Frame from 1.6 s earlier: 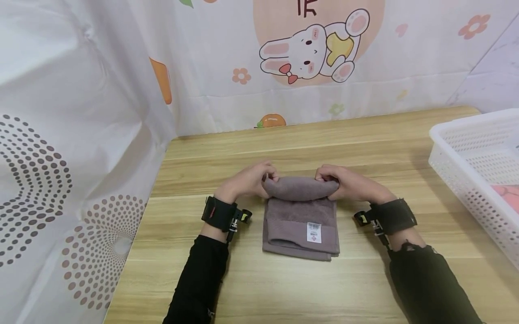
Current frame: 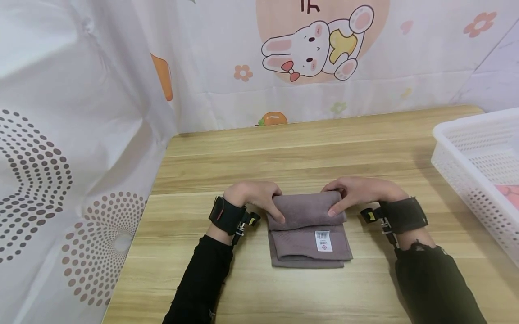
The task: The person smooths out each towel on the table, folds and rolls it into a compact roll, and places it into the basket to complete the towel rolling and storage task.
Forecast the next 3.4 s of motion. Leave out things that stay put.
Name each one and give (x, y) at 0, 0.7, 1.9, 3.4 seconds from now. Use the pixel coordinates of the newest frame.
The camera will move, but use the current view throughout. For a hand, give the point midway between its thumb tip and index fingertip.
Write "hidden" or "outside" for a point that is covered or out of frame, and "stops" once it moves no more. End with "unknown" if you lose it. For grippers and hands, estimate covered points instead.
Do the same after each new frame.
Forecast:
gray-purple towel: (309, 228) (305, 196) (309, 195) (309, 200)
left hand: (287, 217) (286, 189) (289, 186) (298, 203)
right hand: (330, 210) (332, 193) (324, 187) (324, 206)

